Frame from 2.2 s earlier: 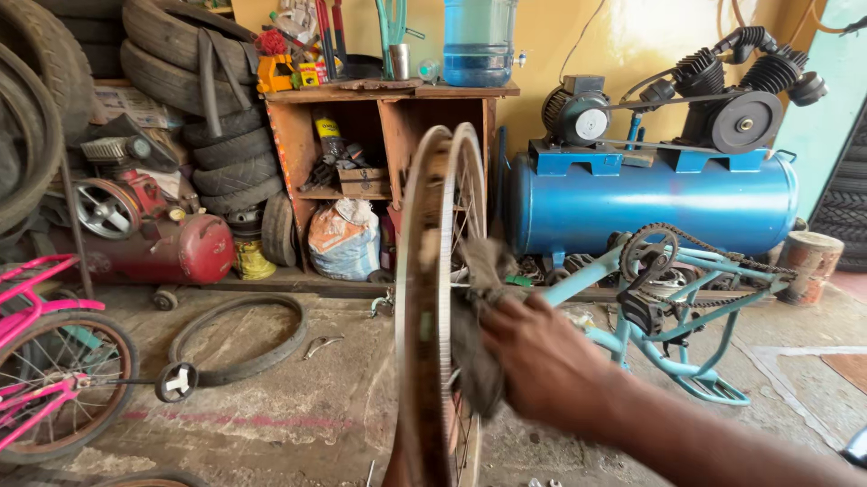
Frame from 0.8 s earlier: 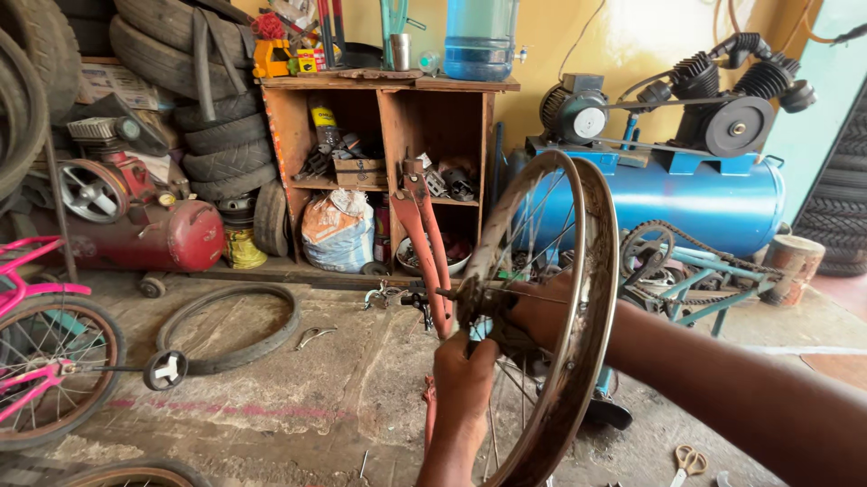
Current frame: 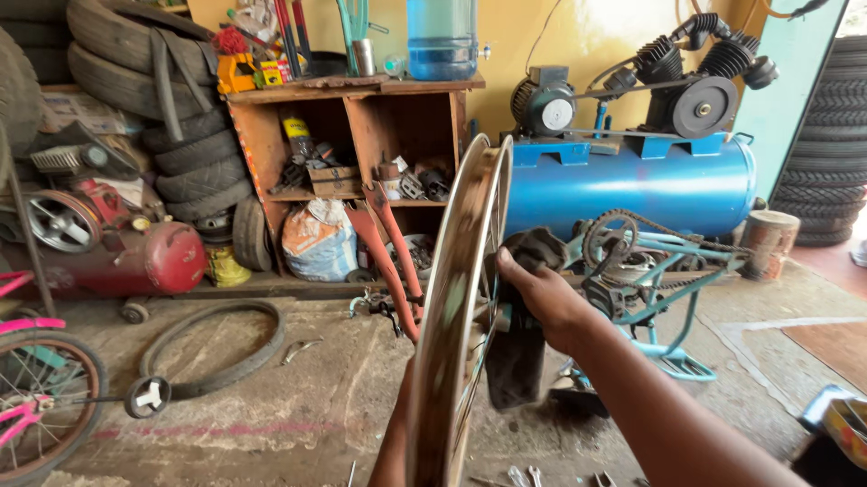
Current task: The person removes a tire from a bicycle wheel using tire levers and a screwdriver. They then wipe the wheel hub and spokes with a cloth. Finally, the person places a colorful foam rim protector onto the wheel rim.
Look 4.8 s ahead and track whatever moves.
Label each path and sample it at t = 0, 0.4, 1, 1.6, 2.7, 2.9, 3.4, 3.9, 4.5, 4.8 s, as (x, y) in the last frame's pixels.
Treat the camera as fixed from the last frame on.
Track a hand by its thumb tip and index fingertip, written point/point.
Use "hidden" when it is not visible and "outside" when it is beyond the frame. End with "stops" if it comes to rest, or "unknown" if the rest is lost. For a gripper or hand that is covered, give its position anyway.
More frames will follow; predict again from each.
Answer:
bare metal spoked wheel: (461, 311) (427, 287) (442, 299) (512, 302) (504, 305) (505, 303) (430, 287) (448, 304) (480, 306) (452, 312)
dark cleaning cloth: (522, 311) (503, 247) (542, 266) (489, 298) (590, 279) (584, 279) (523, 258) (489, 369) (521, 380) (504, 361)
left hand: (438, 344)/(449, 344) (408, 339)/(443, 337) (416, 356)/(436, 328) (467, 362)/(464, 347) (469, 363)/(479, 346) (463, 360)/(473, 325) (436, 348)/(449, 336) (444, 347)/(451, 335) (447, 338)/(457, 326) (434, 341)/(450, 349)
right hand: (500, 257)/(491, 269) (453, 317)/(461, 254) (547, 267)/(534, 252) (508, 337)/(505, 327) (558, 274)/(549, 279) (544, 267)/(538, 270) (479, 281)/(467, 265) (500, 342)/(502, 321) (503, 320)/(500, 316) (509, 320)/(498, 310)

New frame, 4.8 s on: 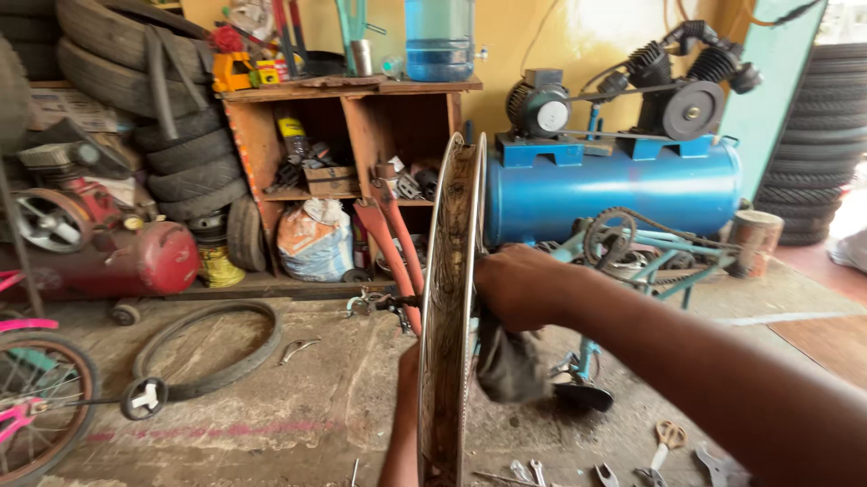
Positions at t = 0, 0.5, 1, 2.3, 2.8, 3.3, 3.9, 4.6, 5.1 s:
bare metal spoked wheel: (454, 308) (415, 296) (516, 314) (467, 330) (485, 335) (477, 335) (455, 336) (460, 320) (432, 300)
dark cleaning cloth: (508, 354) (515, 244) (521, 387) (560, 264) (486, 278) (508, 316) (553, 274) (524, 272) (690, 243)
left hand: (436, 337)/(452, 345) (421, 356)/(433, 352) (460, 366)/(461, 341) (470, 365)/(438, 304) (472, 383)/(459, 319) (459, 382)/(448, 319) (449, 380)/(433, 313) (451, 347)/(412, 293) (399, 340)/(386, 336)
right hand: (513, 314)/(501, 305) (554, 258)/(541, 237) (494, 346)/(498, 336) (570, 271)/(567, 262) (521, 294)/(491, 277) (572, 305)/(548, 291) (581, 266)/(562, 252) (549, 324)/(525, 309) (650, 257)/(654, 219)

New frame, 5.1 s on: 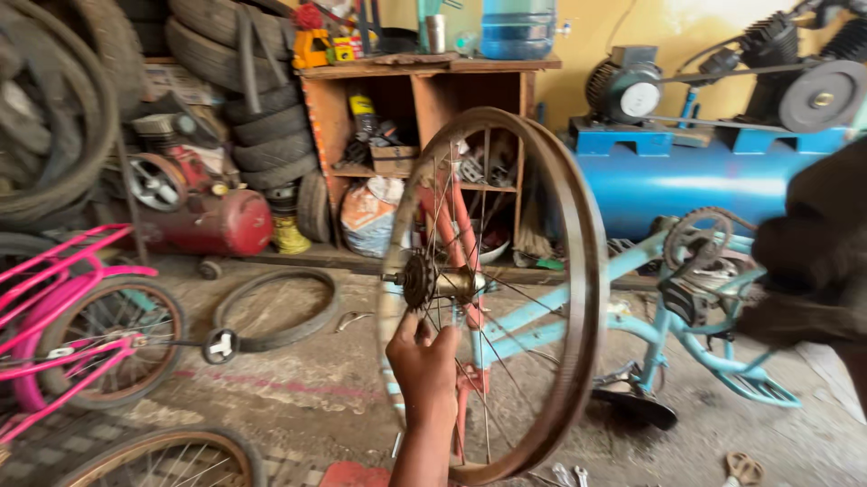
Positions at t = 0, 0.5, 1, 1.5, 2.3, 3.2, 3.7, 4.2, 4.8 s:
bare metal spoked wheel: (488, 291) (377, 279) (509, 294) (551, 318) (564, 364) (562, 367) (567, 360) (591, 371) (558, 398)
left hand: (449, 327)/(437, 322) (441, 329)/(446, 312) (433, 354)/(387, 292) (524, 370)/(470, 290) (491, 325)/(483, 327) (487, 325)/(485, 335) (494, 322)/(500, 339) (511, 344)/(500, 349) (482, 387)/(465, 412)
right hand: (752, 269)/(763, 225) (508, 328)/(526, 249) (485, 320)/(500, 274) (537, 345)/(559, 306) (568, 374)/(571, 336) (569, 370)/(574, 364) (573, 335)/(576, 337) (637, 295)/(583, 311) (588, 305)/(557, 288)

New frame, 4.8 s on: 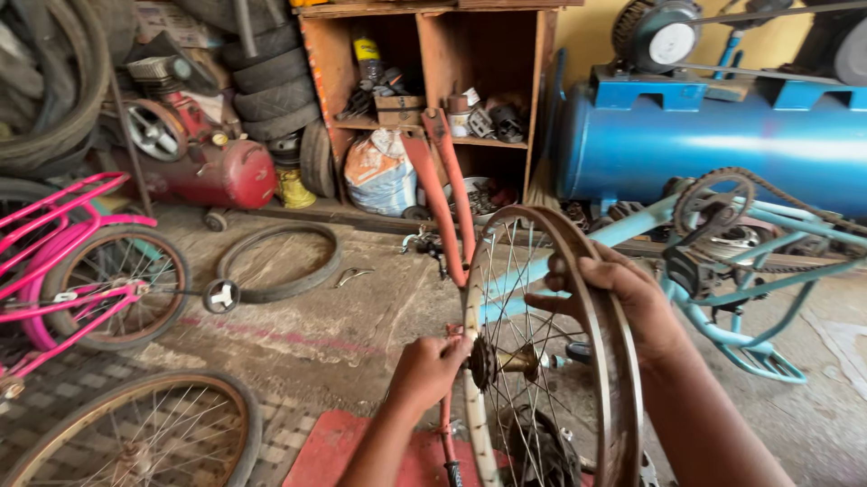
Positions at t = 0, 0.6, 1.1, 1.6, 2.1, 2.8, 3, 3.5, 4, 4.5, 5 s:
bare metal spoked wheel: (545, 360) (400, 383) (299, 400) (297, 432) stops
red, yellow and blue ring: hidden hidden outside outside hidden hidden hidden hidden (240, 378) (345, 427) (370, 432)
rusty wheel with gray tire: (135, 444) (135, 444) (135, 444) (135, 444) (135, 444) (135, 444) (135, 444) (135, 444) (135, 444) (135, 444) outside
left hand: (471, 345)/(455, 368) (360, 364)/(359, 385) (80, 390)/(82, 396) outside unknown
right hand: (584, 264)/(553, 245) (393, 283)/(380, 273) (363, 347)/(363, 339) (374, 416)/(393, 384) outside outside outside outside (414, 364)/(404, 378) (423, 440)/(423, 442) (454, 418)/(455, 424)

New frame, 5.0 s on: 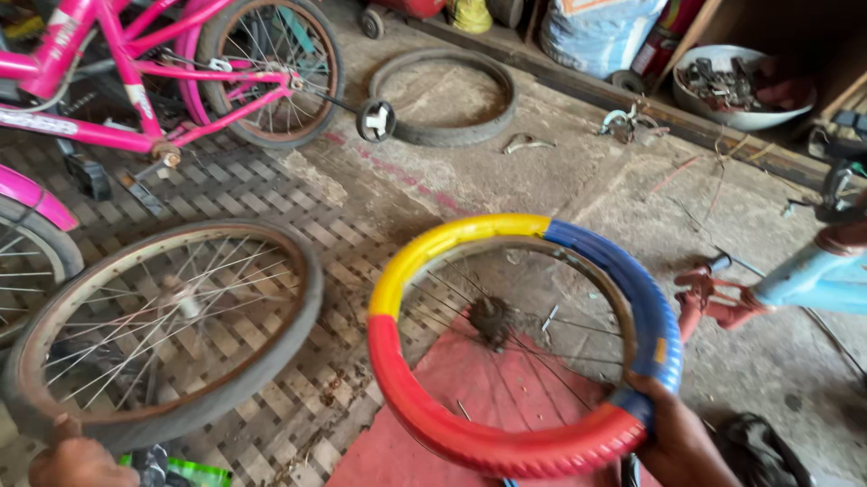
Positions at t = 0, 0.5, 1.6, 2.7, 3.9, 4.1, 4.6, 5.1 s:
bare metal spoked wheel: (504, 331) (504, 331) (504, 331) (504, 331) (467, 329) (463, 326) (478, 320) (495, 315)
red, yellow and blue ring: (523, 344) (464, 322) (482, 316) (482, 316) (475, 332) (462, 333) (475, 327) (508, 308)
light blue bicycle frame with orange fork: (813, 277) (813, 277) outside outside (715, 314) stops
left hand: (2, 413)/(23, 404) (393, 397)/(375, 394) (560, 301)/(534, 259) outside (355, 358)/(344, 345) (344, 361)/(329, 330) (364, 345)/(358, 328) (393, 313)/(368, 310)
right hand: (637, 377)/(627, 379) (555, 412)/(542, 414) outside outside (474, 468)/(447, 434) (465, 480)/(442, 439) (430, 457)/(430, 410) (480, 484)/(478, 426)

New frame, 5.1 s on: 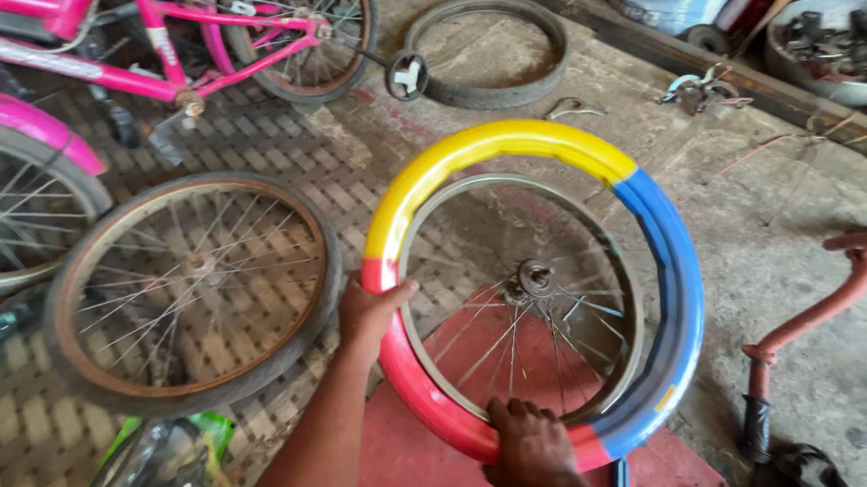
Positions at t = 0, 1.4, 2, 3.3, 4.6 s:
bare metal spoked wheel: (522, 298) (525, 278) (521, 285) (502, 301) (493, 281)
red, yellow and blue ring: (532, 295) (530, 292) (523, 292) (518, 295) (513, 294)
blue-handled screwdriver: (619, 472) (619, 472) (619, 472) (619, 472) (789, 469)
left hand: (413, 284)/(389, 278) (409, 260)/(397, 248) (404, 255)/(401, 259) (402, 312)/(380, 315) (461, 411)/(456, 358)
right hand: (488, 466)/(492, 409) (535, 441)/(527, 392) (565, 431)/(552, 409) (681, 295)/(672, 251) outside/(749, 467)

